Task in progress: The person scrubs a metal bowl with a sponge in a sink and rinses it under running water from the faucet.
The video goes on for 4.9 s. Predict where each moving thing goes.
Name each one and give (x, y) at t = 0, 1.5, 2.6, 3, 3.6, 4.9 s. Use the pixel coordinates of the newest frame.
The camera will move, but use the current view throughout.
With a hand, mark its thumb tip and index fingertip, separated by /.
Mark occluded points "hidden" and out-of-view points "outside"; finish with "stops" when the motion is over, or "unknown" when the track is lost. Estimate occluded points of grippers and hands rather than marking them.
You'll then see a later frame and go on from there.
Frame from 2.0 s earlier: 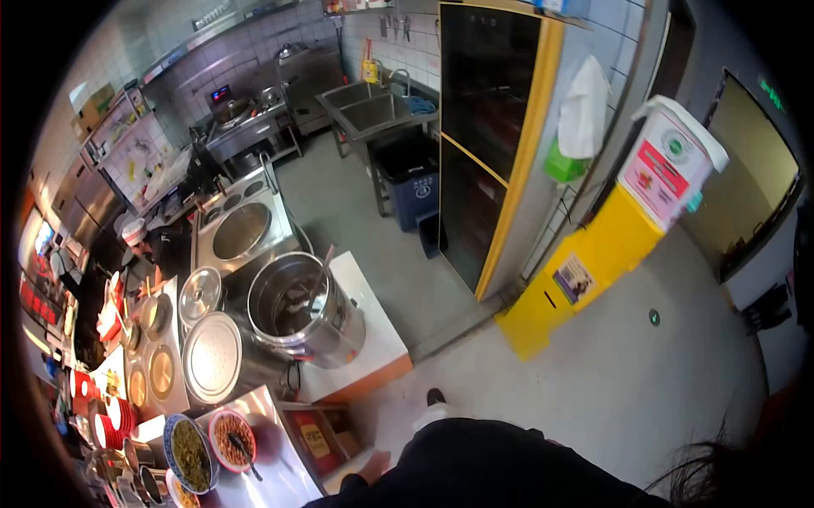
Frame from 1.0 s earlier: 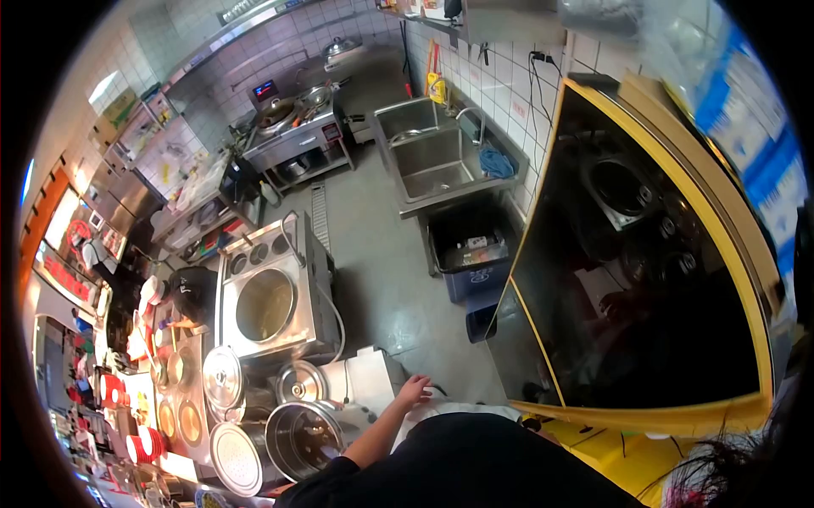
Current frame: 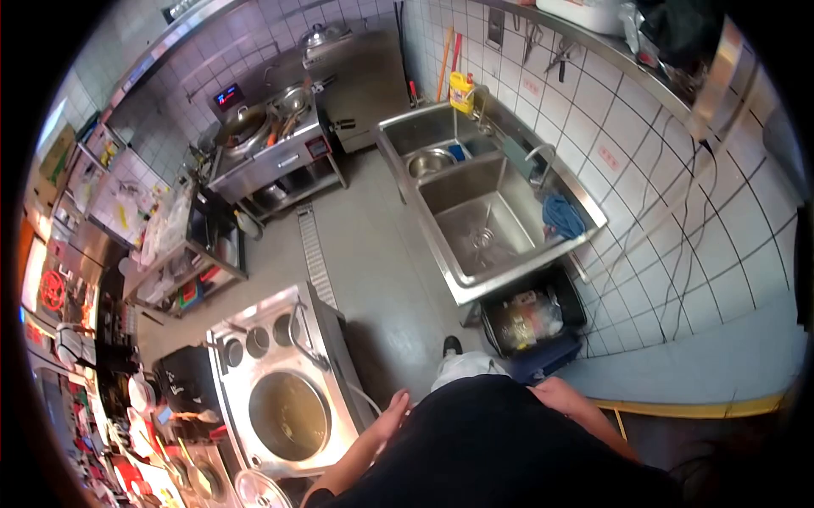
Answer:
left hand: (406, 395)/(408, 391) (498, 183)/(501, 180) (541, 178)/(534, 183) (536, 173)/(532, 175) (526, 203)/(520, 222) (530, 194)/(528, 218)
right hand: (526, 388)/(533, 402) (429, 207)/(426, 236) (428, 179)/(407, 190) (430, 183)/(409, 193) (428, 187)/(407, 197) (428, 193)/(408, 205)

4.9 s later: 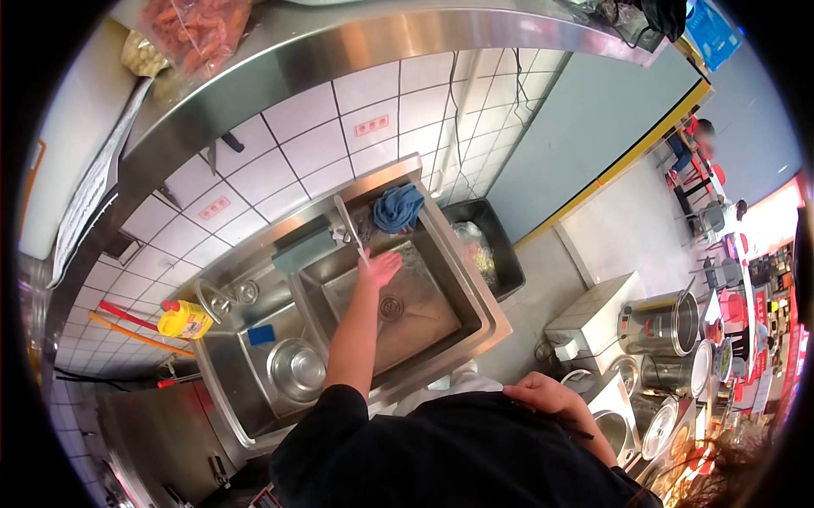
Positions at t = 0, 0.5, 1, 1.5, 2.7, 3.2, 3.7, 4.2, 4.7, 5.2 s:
left hand: (366, 246)/(393, 253) (369, 242)/(398, 242) (382, 252)/(407, 260) (376, 250)/(399, 258) (393, 250)/(415, 250) (372, 260)/(388, 255) (379, 276)/(395, 273) (404, 263)/(418, 269) (385, 262)/(400, 266) (398, 258)/(409, 269)

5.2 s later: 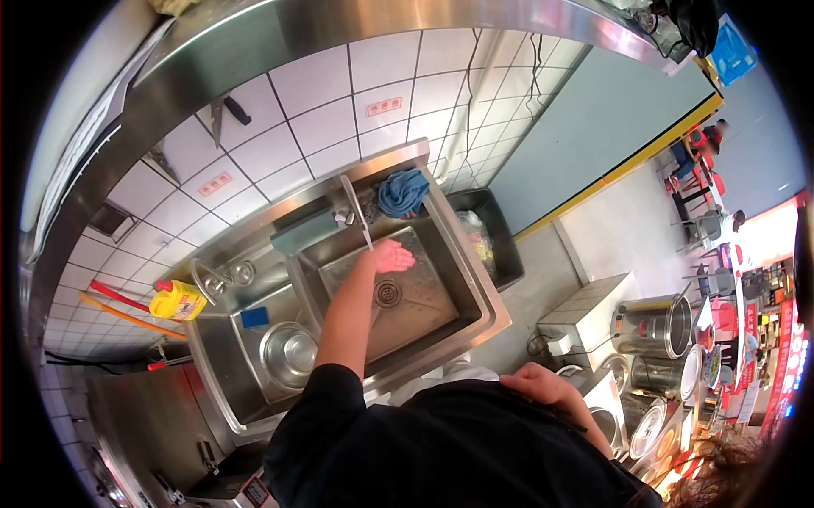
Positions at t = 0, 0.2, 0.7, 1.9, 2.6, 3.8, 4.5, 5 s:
left hand: (401, 243)/(411, 255) (404, 241)/(414, 253) (421, 266)/(425, 284) (380, 239)/(399, 243) (375, 248)/(393, 249) (411, 237)/(424, 254) (399, 247)/(407, 265) (383, 272)/(404, 275)

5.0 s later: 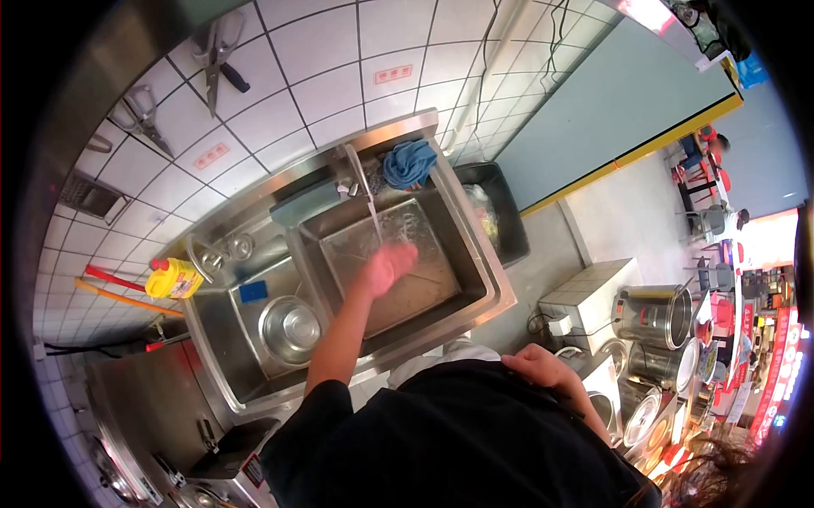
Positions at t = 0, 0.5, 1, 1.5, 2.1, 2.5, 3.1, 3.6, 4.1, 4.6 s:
left hand: (387, 246)/(409, 250) (374, 242)/(392, 240) (403, 270)/(416, 279) (410, 303)/(413, 310) (379, 243)/(382, 244) (388, 237)/(392, 243) (367, 214)/(373, 223) (357, 192)/(335, 187) (359, 185)/(341, 185) (367, 254)/(352, 242)
right hand: (505, 358)/(527, 380) (505, 361)/(528, 382) (510, 363)/(531, 385) (506, 371)/(526, 390) (512, 366)/(530, 386) (514, 364)/(532, 382) (515, 339)/(527, 350) (517, 319)/(513, 328) (555, 331)/(552, 333) (534, 350)/(533, 353)

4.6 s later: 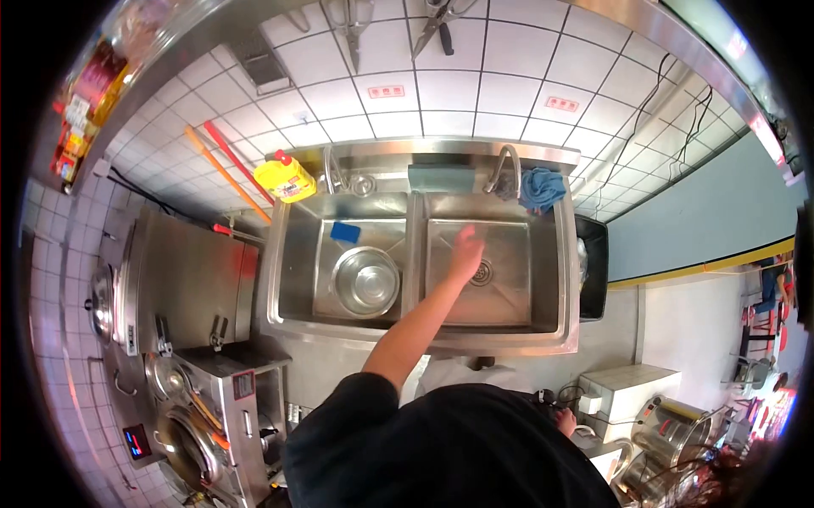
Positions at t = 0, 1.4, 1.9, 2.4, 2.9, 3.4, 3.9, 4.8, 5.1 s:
stainless steel bowl: (366, 281) (361, 279) (336, 265) (354, 260) (368, 266) (324, 252) (304, 260) (313, 290) (311, 297)
left hand: (480, 242)/(471, 226) (347, 284)/(345, 284) (331, 274)/(330, 274) (353, 293)/(350, 292) (377, 298)/(373, 303) (340, 285)/(337, 288) (330, 290)/(328, 297) (312, 306)/(313, 305) (309, 309)/(311, 310)
right hand: (567, 406)/(563, 408) (513, 429)/(519, 430) (498, 404)/(497, 407) (497, 396)/(497, 399) (503, 401)/(503, 402) (504, 401)/(505, 404) (499, 388)/(501, 391) (407, 303)/(412, 299) (417, 304)/(424, 299)

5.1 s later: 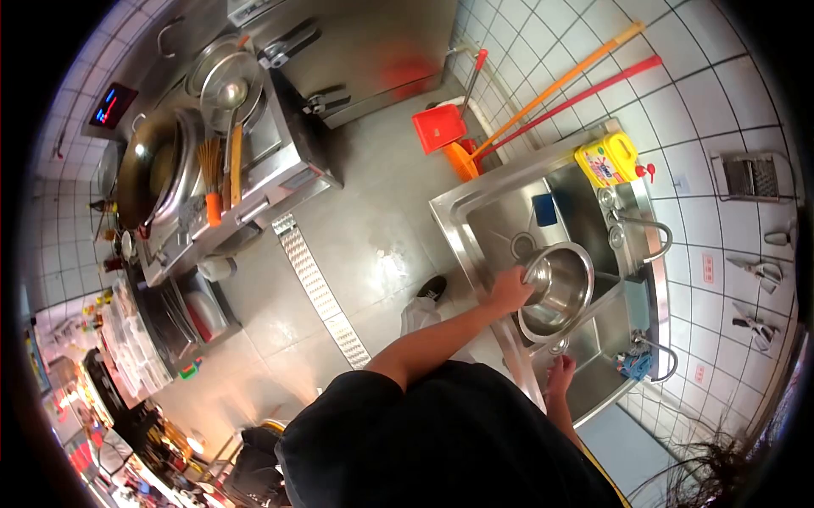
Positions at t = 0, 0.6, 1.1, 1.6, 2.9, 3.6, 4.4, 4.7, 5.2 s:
stainless steel bowl: (555, 291) (546, 278) (551, 278) (558, 277) (549, 267) stops
blue sponge: (544, 210) (544, 210) (544, 210) (544, 210) (544, 210) (544, 210) (544, 210) (544, 210) (540, 225)
left hand: (531, 283)/(525, 280) (519, 274)/(510, 274) (527, 268)/(518, 266) (542, 265)/(536, 260) (549, 276)/(550, 275) (576, 267)/(572, 260) (565, 260)/(565, 254) (558, 274)/(558, 256) (541, 280)/(557, 256)
right hand: (559, 356)/(561, 355) (561, 358)/(564, 359) (561, 364)/(563, 363) (570, 369)/(573, 368) (605, 218)/(626, 209) (596, 244)/(603, 238) (566, 269)/(565, 270) (555, 224)/(562, 217) (542, 232)/(550, 225)

